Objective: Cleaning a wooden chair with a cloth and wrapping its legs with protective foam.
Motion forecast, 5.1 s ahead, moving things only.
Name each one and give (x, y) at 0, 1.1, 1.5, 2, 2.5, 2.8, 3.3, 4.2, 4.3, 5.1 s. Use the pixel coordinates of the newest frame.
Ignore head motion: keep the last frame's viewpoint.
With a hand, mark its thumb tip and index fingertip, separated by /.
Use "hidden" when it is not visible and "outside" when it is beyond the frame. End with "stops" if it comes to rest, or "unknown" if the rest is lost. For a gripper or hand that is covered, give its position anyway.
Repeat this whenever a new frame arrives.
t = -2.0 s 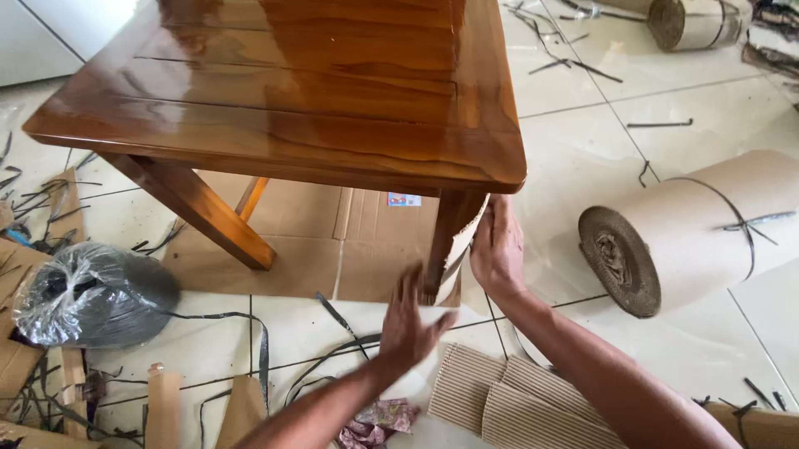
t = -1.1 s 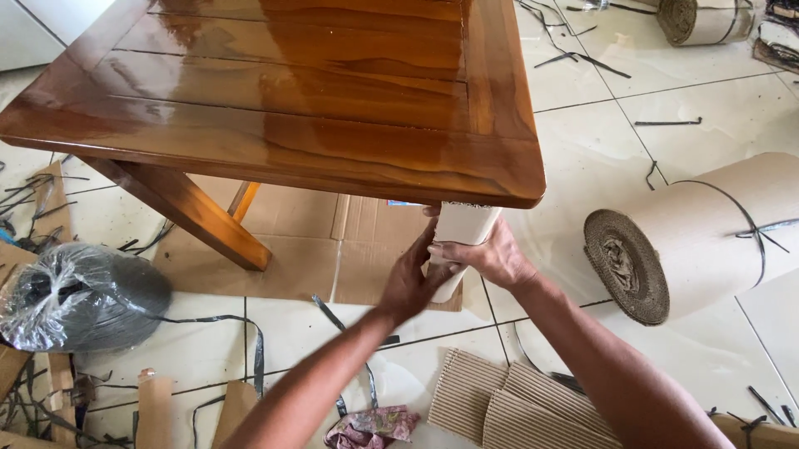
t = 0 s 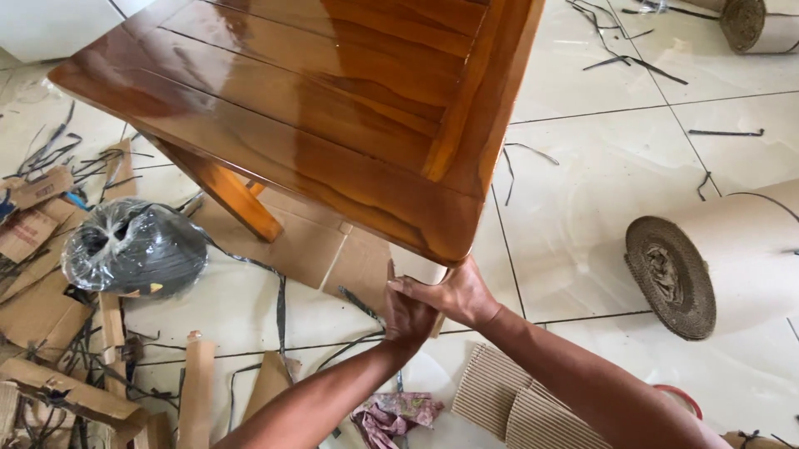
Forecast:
corrugated cardboard wrapping strip: (418, 272) (411, 271) (415, 277) (409, 295) (403, 294) (401, 296) (406, 313) (410, 306) stops
pink patterned cloth: (392, 417) (392, 417) (392, 417) (392, 417) (392, 417) (392, 417) (392, 417) outside outside (459, 392)
black plastic tie string: hidden hidden hidden hidden (395, 368) (413, 367) (466, 341) (469, 433) stops
left hand: (428, 290)/(427, 273) (439, 304)/(437, 271) (456, 311)/(432, 277) (439, 319)/(420, 265) (434, 312)/(415, 265) (433, 313)/(407, 263) (433, 312)/(408, 270) (406, 436)/(411, 430) (404, 440)/(404, 439) (416, 372)/(406, 376)
right hand: (382, 284)/(401, 246) (401, 286)/(412, 249) (403, 281)/(424, 254) (413, 317)/(449, 263) (394, 395)/(389, 374) (419, 363)/(410, 357) (471, 319)/(464, 312) (456, 423)/(460, 421) (438, 419)/(446, 411) (470, 355)/(462, 350)

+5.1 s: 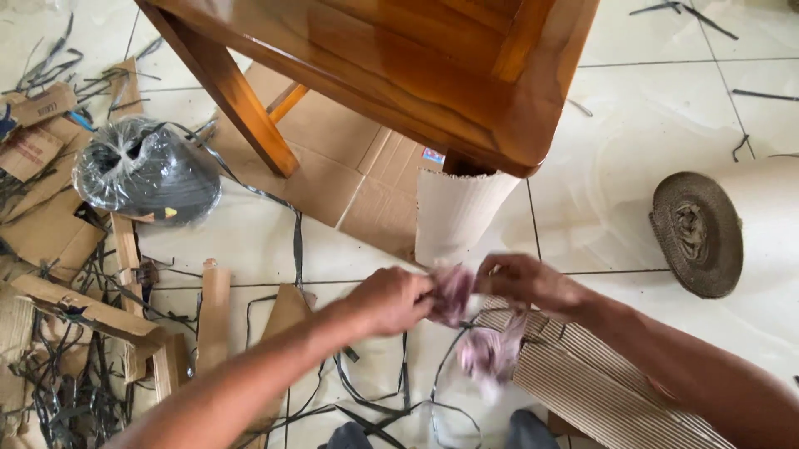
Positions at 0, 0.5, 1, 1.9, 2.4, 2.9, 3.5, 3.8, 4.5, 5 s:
pink patterned cloth: (472, 322) (439, 281) (444, 250) (441, 262) (464, 286) (462, 264) (602, 201) (489, 25) (452, 64) outside
left hand: (429, 303)/(418, 307) (432, 258)/(443, 273) (427, 226)/(440, 228) (413, 233)/(441, 225) (462, 286)/(450, 303) (444, 241)/(461, 242) (397, 185)/(409, 198) (413, 148)/(446, 129) (449, 229)/(454, 222) (374, 106)/(351, 123)
right hand: (485, 290)/(476, 285) (474, 312)/(490, 310) (470, 286)/(467, 241) (459, 336)/(457, 318) (509, 270)/(514, 267) (456, 273)/(453, 245) (563, 206)/(600, 174) (442, 126)/outside (457, 166)/(433, 85) (430, 77)/outside

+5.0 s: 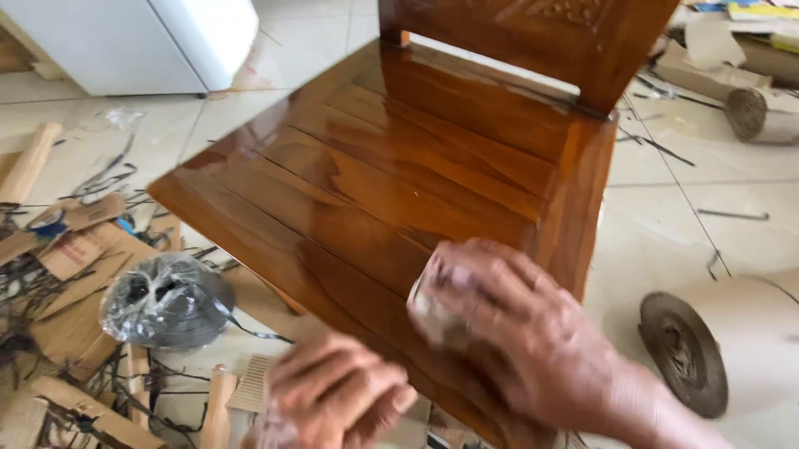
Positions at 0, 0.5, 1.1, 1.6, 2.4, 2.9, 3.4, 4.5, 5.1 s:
pink patterned cloth: (449, 297) (453, 252) (395, 179) (341, 324) (518, 187) (534, 124) (495, 152) (440, 98) (392, 73)
left hand: (421, 391)/(400, 390) (409, 337)/(392, 341) (311, 215)/(310, 216) (251, 205)/(253, 193) (493, 239)/(490, 167) (490, 182)/(484, 179) (450, 130)/(444, 122) (418, 133)/(414, 120) (416, 118)/(406, 116)
right hand: (458, 354)/(428, 303) (442, 292)/(409, 255) (375, 211)/(357, 165) (316, 373)/(275, 325) (515, 212)/(498, 162) (525, 145)/(524, 112) (485, 182)/(471, 145) (442, 113)/(436, 103) (395, 87)/(388, 67)

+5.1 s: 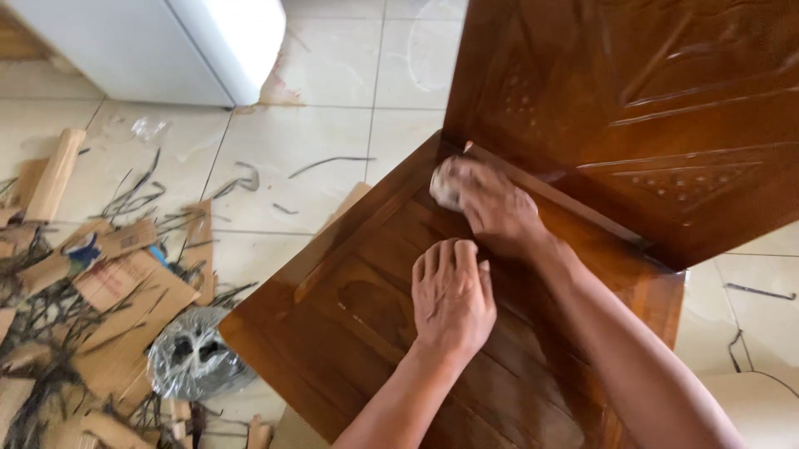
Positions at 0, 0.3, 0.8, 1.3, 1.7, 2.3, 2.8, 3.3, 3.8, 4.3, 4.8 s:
pink patterned cloth: (457, 185) (426, 179) (508, 346) (432, 303) (368, 272) (253, 340) (406, 441) (542, 427) (524, 349) (624, 341) (635, 340)
left hand: (484, 265)/(473, 259) (480, 255)/(471, 246) (447, 263)/(444, 255) (337, 346)/(330, 314) (290, 358)/(286, 343) (197, 409)/(183, 368) (364, 412)/(354, 381) (479, 418)/(476, 354) (486, 415)/(470, 352) (486, 415)/(473, 353) (495, 410)/(493, 359)
right hand: (459, 204)/(452, 174) (420, 197)/(408, 178) (467, 376)/(453, 354) (426, 332)/(420, 304) (385, 290)/(381, 260) (251, 363)/(235, 345) outside outside/(522, 403) (510, 374)/(495, 329) (625, 375)/(619, 326) (638, 370)/(634, 323)

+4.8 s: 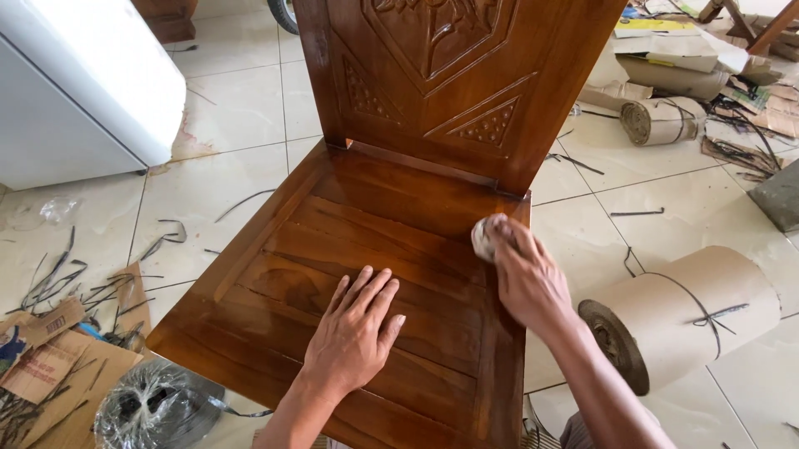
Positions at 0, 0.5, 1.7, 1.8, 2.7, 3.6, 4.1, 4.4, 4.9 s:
pink patterned cloth: (493, 238) (495, 218) (448, 190) (449, 192) (434, 183) (340, 169) (330, 164) (331, 156) (427, 214)
left hand: (399, 316)/(392, 282) (440, 265)/(441, 237) (422, 224)/(408, 194) (423, 224)/(408, 194) (399, 208)/(399, 190) (330, 172)/(320, 155) (322, 164)/(315, 152) (319, 145)/(311, 135) (408, 203)/(405, 187)
right hand: (502, 259)/(489, 226) (487, 229)/(485, 210) (445, 214)/(451, 185) (452, 215)/(451, 182) (435, 206)/(436, 176) (345, 187)/(337, 160) (319, 191)/(316, 160) (325, 181)/(318, 155) (435, 235)/(421, 208)

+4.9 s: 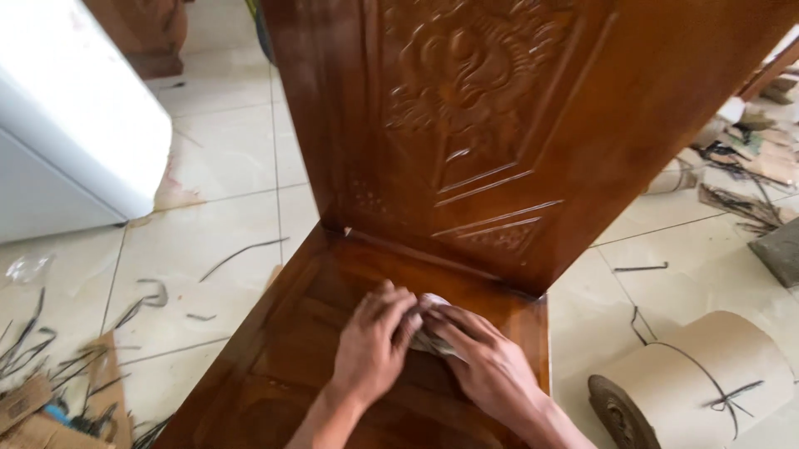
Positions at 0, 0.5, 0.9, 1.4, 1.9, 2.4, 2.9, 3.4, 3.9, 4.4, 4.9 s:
pink patterned cloth: (437, 324) (506, 274) (514, 259) (501, 233) (467, 195) (404, 160) (346, 177) (485, 196) (556, 107) (459, 31) (361, 102)
left hand: (417, 317)/(413, 296) (470, 292)/(463, 281) (467, 292)/(458, 271) (467, 289)/(458, 266) (409, 247)/(387, 214) (396, 236)/(364, 206) (346, 240)/(319, 219) (422, 259)/(406, 207) (441, 261)/(424, 211) (436, 258)/(419, 209) (432, 251)/(405, 201)
right hand: (445, 349)/(431, 318) (513, 302)/(505, 277) (506, 281)/(484, 260) (495, 254)/(468, 237) (457, 215)/(432, 194) (397, 185)/(370, 153) (330, 195)/(300, 174) (463, 206)/(462, 187) (536, 121)/(520, 100) (435, 60)/(403, 28) (337, 111)/(300, 91)

